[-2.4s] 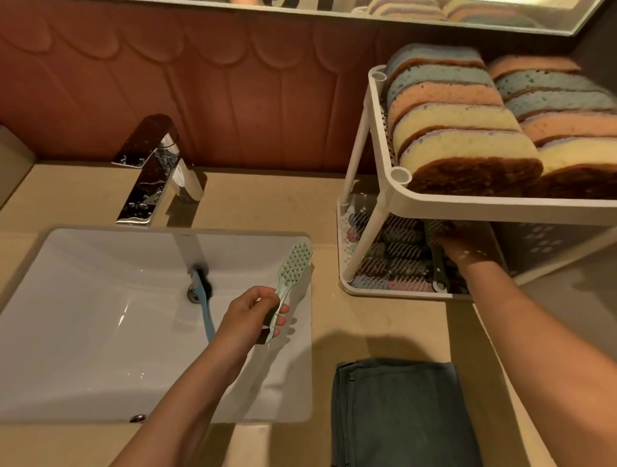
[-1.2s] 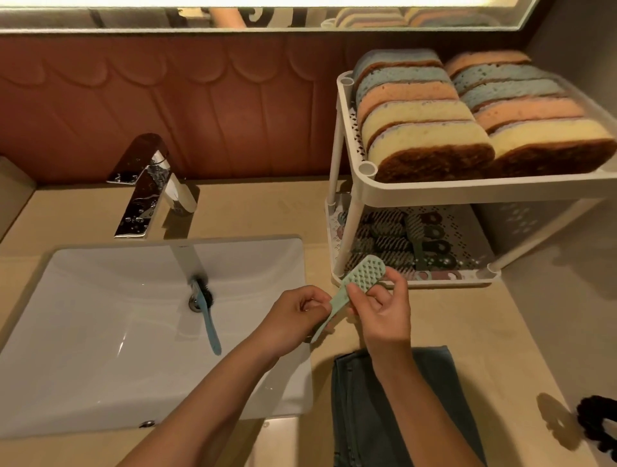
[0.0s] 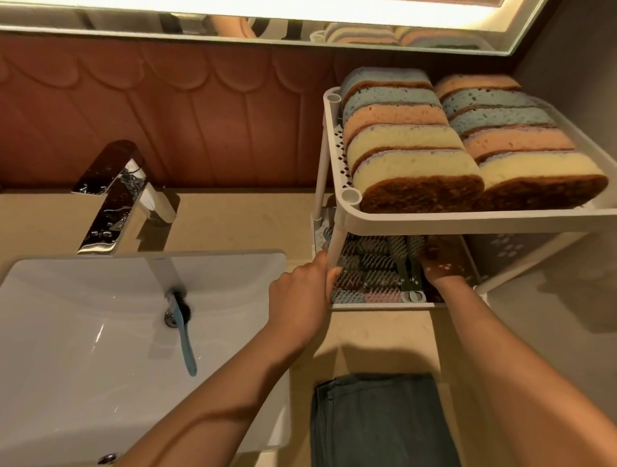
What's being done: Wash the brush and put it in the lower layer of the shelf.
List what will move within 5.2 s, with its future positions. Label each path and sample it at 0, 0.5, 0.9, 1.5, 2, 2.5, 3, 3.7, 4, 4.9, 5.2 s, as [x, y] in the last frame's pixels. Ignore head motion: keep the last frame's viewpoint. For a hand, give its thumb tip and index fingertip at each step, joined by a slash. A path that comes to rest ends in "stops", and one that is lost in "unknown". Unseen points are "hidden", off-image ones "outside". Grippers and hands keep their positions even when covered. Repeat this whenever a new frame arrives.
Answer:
blue brush with black bristles: [183, 333] [183, 333] [183, 333] [168, 330] [156, 338] [108, 354] [143, 367] [302, 337] [394, 305] [434, 271] [433, 271]
left hand: [339, 259]/[327, 250] [322, 298]/[319, 275] [216, 359]/[216, 364] [113, 375]/[118, 380] [111, 371]/[126, 372] [124, 367]/[128, 372] [134, 391]/[140, 402] [264, 357]/[274, 354] [328, 293]/[317, 250] [333, 261]/[332, 263] [335, 262]/[332, 265]
right hand: [419, 248]/[423, 246] [382, 288]/[378, 285] [261, 342]/[252, 348] [175, 360]/[184, 359] [166, 366]/[166, 377] [93, 394]/[126, 392] [138, 385]/[178, 361] [287, 335]/[327, 302] [391, 293]/[418, 276] [427, 258]/[440, 253] [426, 254]/[441, 246]

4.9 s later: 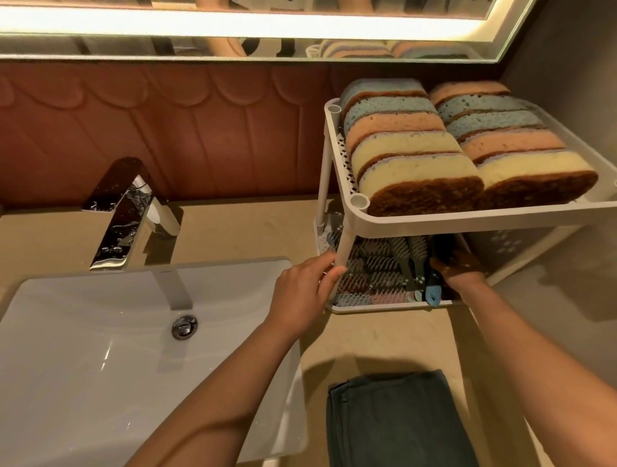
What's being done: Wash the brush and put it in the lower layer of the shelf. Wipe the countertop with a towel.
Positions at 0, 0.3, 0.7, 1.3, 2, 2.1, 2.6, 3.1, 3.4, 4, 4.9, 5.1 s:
folded blue-gray towel: [398, 424] [398, 424] [398, 424] [398, 424] [400, 457] [400, 457] [366, 376] [360, 431] outside outside outside outside
left hand: [342, 264]/[340, 267] [343, 265]/[339, 268] [345, 264]/[341, 265] [340, 293]/[335, 275] [390, 455]/[379, 402] [387, 451]/[378, 396] [357, 371]/[353, 327] [346, 436]/[338, 382] outside/[336, 418] outside/[323, 438] outside outside
right hand: [430, 257]/[442, 252] [428, 253]/[441, 245] [423, 257]/[440, 245] [413, 375]/[409, 356] [400, 438]/[423, 398] [398, 430]/[423, 398] [367, 361]/[386, 335] [362, 420]/[383, 390] outside/[381, 402] [342, 457]/[348, 409] outside outside

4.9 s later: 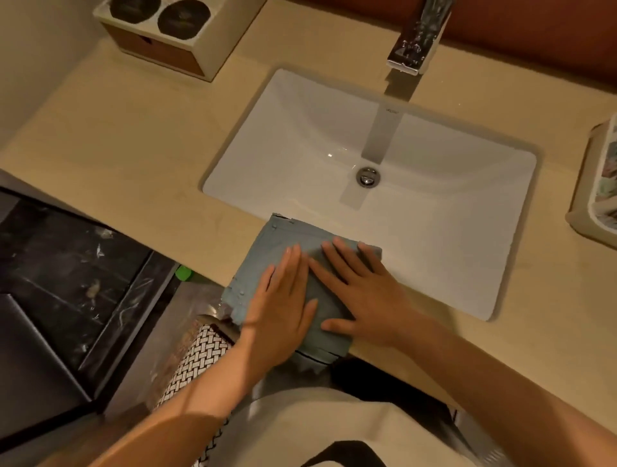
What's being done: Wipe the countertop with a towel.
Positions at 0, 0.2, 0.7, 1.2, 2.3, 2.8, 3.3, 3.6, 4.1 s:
folded blue-gray towel: [304, 289] [282, 278] [169, 215] [101, 171] [49, 141] [93, 95] [119, 102] [154, 126] [180, 162]
left hand: [313, 298]/[301, 258] [286, 279]/[277, 251] [171, 225]/[168, 181] [104, 173]/[103, 148] [51, 138]/[48, 113] [97, 88]/[97, 63] [125, 97]/[129, 75] [168, 124]/[169, 98] [200, 155]/[191, 124]
right hand: [318, 321]/[317, 256] [284, 308]/[289, 248] [162, 238]/[178, 195] [93, 190]/[98, 136] [43, 145]/[44, 108] [96, 98]/[99, 65] [128, 111]/[129, 75] [160, 131]/[170, 98] [214, 151]/[224, 116]

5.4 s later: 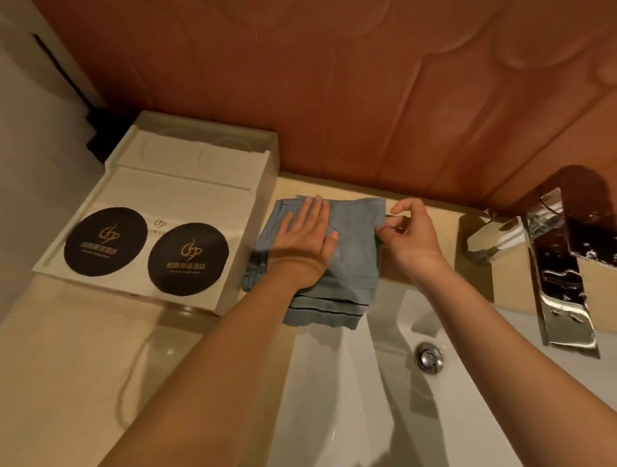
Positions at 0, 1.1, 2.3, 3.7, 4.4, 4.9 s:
folded blue-gray towel: [321, 258] [320, 233] [410, 286] [559, 284] [569, 287] [601, 318]
left hand: [331, 228]/[323, 195] [318, 199]/[312, 179] [425, 302]/[403, 253] [588, 260]/[554, 227] [553, 258]/[546, 238] [578, 343]/[534, 334]
right hand: [379, 226]/[389, 212] [328, 209]/[341, 183] [425, 294]/[435, 253] [584, 248]/[580, 228] [570, 259]/[588, 226] [610, 297]/outside

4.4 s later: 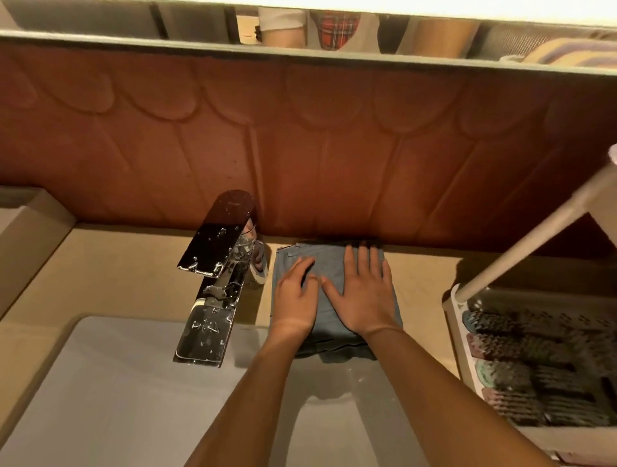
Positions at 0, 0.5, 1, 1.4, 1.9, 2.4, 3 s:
folded blue-gray towel: [335, 300] [366, 327] [387, 380] outside outside outside outside
left hand: [312, 275]/[313, 257] [335, 356]/[315, 353] [366, 387]/[360, 372] [376, 460]/[357, 417] outside outside outside
right hand: [324, 274]/[352, 241] [362, 305]/[393, 272] [386, 353]/[420, 315] [401, 439]/[424, 374] outside outside outside

